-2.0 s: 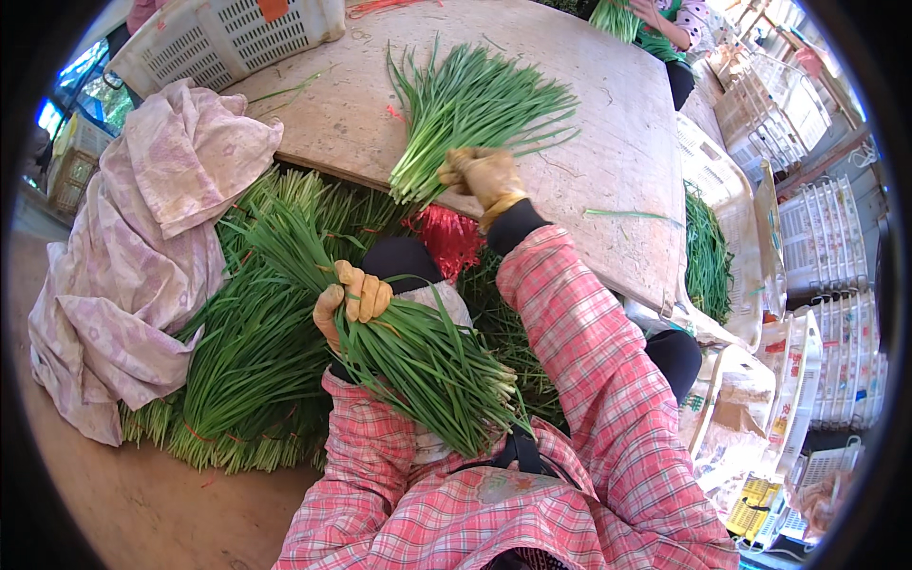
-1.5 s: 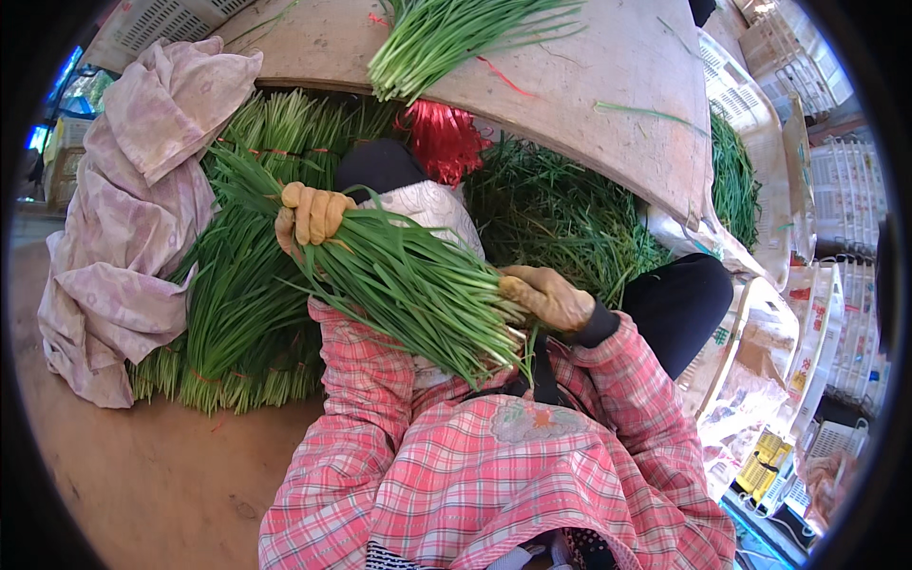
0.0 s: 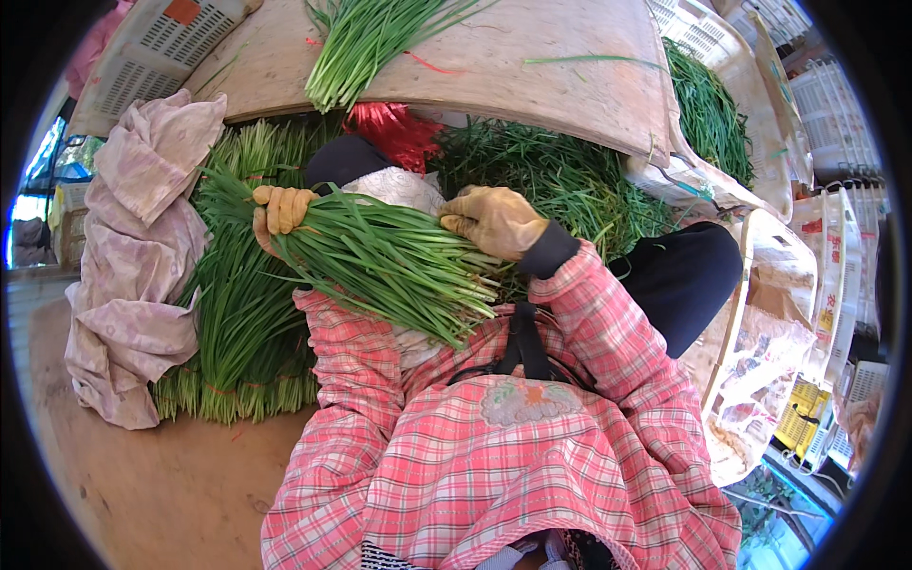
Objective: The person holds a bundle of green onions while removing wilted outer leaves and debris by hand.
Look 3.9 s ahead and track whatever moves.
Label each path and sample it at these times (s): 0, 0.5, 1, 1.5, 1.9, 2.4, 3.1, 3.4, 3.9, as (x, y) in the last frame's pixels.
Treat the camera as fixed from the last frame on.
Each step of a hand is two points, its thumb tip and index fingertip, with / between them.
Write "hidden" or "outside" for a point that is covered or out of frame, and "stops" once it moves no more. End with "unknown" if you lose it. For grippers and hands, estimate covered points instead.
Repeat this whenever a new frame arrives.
single green onion stalk: hidden hidden hidden hidden (396, 208) (489, 181) (620, 127) outside (378, 43)
right hand: (453, 222)/(449, 207) (535, 228)/(536, 202) (527, 172)/(518, 184) (448, 226)/(452, 220) (480, 205)/(475, 211) (597, 201)/(591, 209) (712, 185)/(696, 146) (638, 38)/(621, 15) (371, 102)/(371, 111)

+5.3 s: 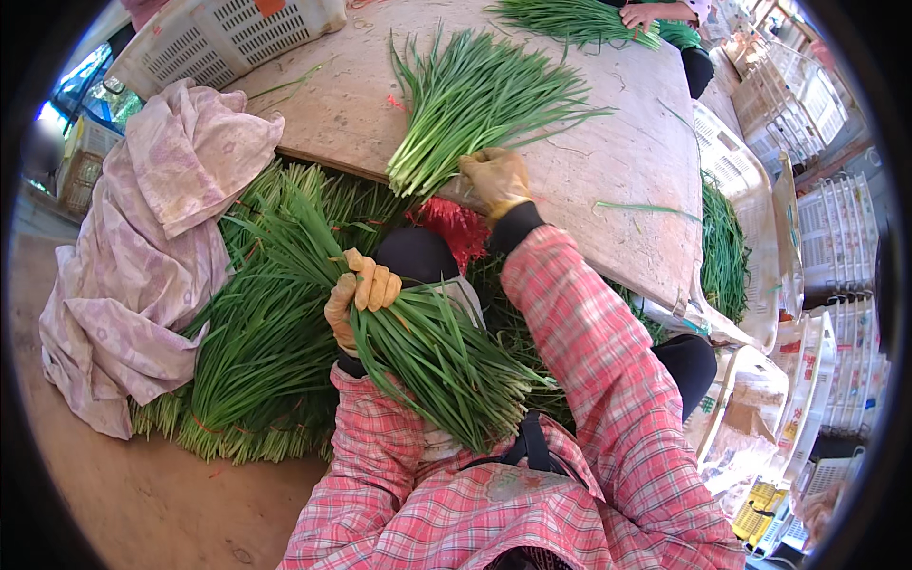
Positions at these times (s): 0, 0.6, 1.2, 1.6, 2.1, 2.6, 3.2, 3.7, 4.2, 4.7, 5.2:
bundle of green onions: (402, 331) (425, 322) (438, 318) (435, 318) (428, 332) (428, 328) (424, 329) (426, 325) (423, 327) (418, 328) (410, 329)
single green onion stalk: hidden hidden (428, 263) (419, 264) (415, 271) (416, 271) (413, 275) (415, 271) (412, 270) (406, 274) (505, 164)
left hand: (343, 277)/(357, 261) (408, 260)/(431, 216) (413, 259)/(429, 233) (407, 258)/(422, 234) (407, 263)/(428, 240) (401, 264)/(417, 242) (395, 262)/(411, 242) (403, 263)/(418, 239) (400, 263)/(413, 239) (392, 262)/(405, 243) (382, 268)/(396, 217)
right hand: (461, 162)/(465, 172) (479, 320)/(477, 306) (540, 309)/(537, 288) (523, 305)/(513, 283) (472, 303)/(471, 302) (487, 305)/(489, 281) (549, 332)/(564, 316) (487, 302)/(479, 306) (468, 314)/(466, 292) (538, 332)/(542, 304) (513, 223)/(501, 216)

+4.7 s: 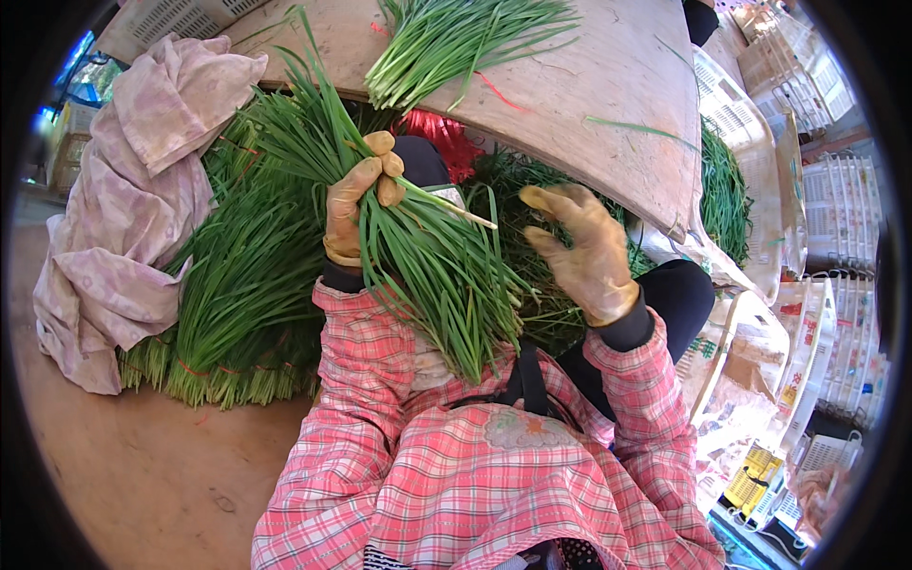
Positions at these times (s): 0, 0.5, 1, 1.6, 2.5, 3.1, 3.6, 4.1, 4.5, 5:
bundle of green onions: (399, 231) (391, 231) (383, 228) (385, 227) (395, 272) (380, 268) (385, 268) (385, 267) (390, 262) (392, 260)
single green onion stalk: (388, 174) (489, 57) (481, 44) (468, 52) hidden hidden hidden hidden hidden hidden
left hand: (372, 162)/(387, 143) (362, 166)/(379, 119) (344, 175)/(356, 140) (339, 174)/(358, 147) (294, 176)/(313, 153) (281, 192)/(286, 194) (287, 189)/(302, 170) (292, 186)/(303, 174) (294, 183)/(306, 162) (292, 184)/(307, 192)
right hand: (529, 236)/(532, 205) (498, 113)/(486, 109) (458, 81)/(472, 91) (434, 79)/(442, 85) (568, 315)/(559, 325) (610, 327)/(620, 291) (598, 317)/(599, 318) (554, 324)/(564, 329) (508, 351)/(525, 296) (523, 299)/(534, 276)

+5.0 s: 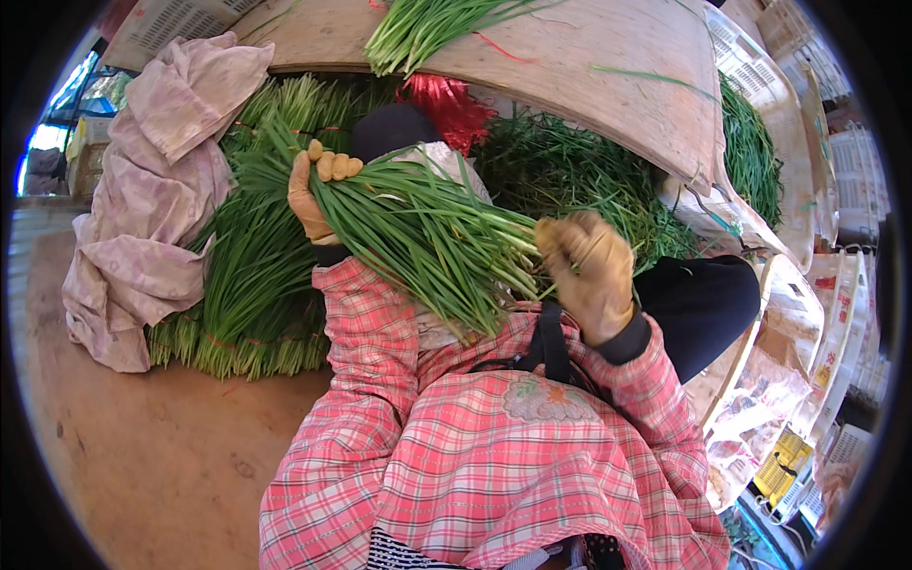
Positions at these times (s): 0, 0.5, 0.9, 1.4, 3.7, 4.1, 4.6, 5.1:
bundle of green onions: (402, 221) (402, 193) (405, 198) (408, 195) (413, 201) (411, 207) (402, 188) (406, 203)
loose green onion leaves: hidden hidden (642, 179) hidden hidden (595, 221) (655, 241) (704, 260)
left hand: (298, 156)/(312, 161) (299, 148)/(318, 138) (299, 152)/(314, 146) (301, 149)/(324, 136) (300, 152)/(320, 146) (299, 156)/(317, 149) (313, 140)/(337, 126) (292, 154)/(311, 148)
right hand: (531, 249)/(542, 225) (533, 193)/(525, 185) (675, 243)/(667, 241) (496, 224)/(505, 215) (485, 240)/(502, 231) (631, 254)/(624, 240) (473, 198)/(481, 186) (717, 249)/(705, 234)

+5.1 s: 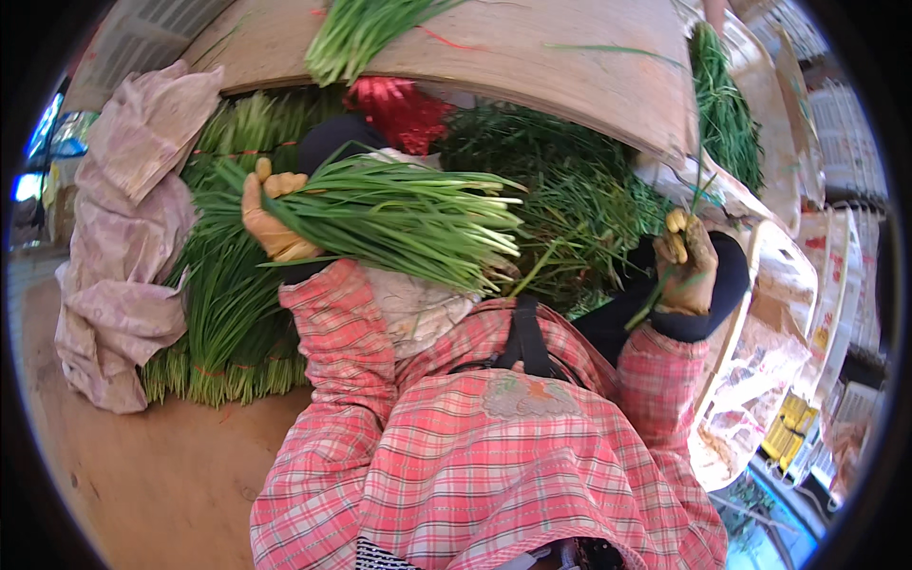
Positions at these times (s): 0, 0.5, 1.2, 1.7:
bundle of green onions: (363, 214) (368, 208) (386, 170) (395, 156)
loose green onion leaves: (681, 235) (639, 166) (559, 41) (562, 22)
left hand: (244, 183)/(261, 174) (281, 145)/(311, 118) (453, 177)/(451, 115) (454, 170)/(458, 137)
right hand: (695, 222)/(680, 208) (663, 147)/(646, 133) (564, 32)/(552, 22) (571, 13)/outside

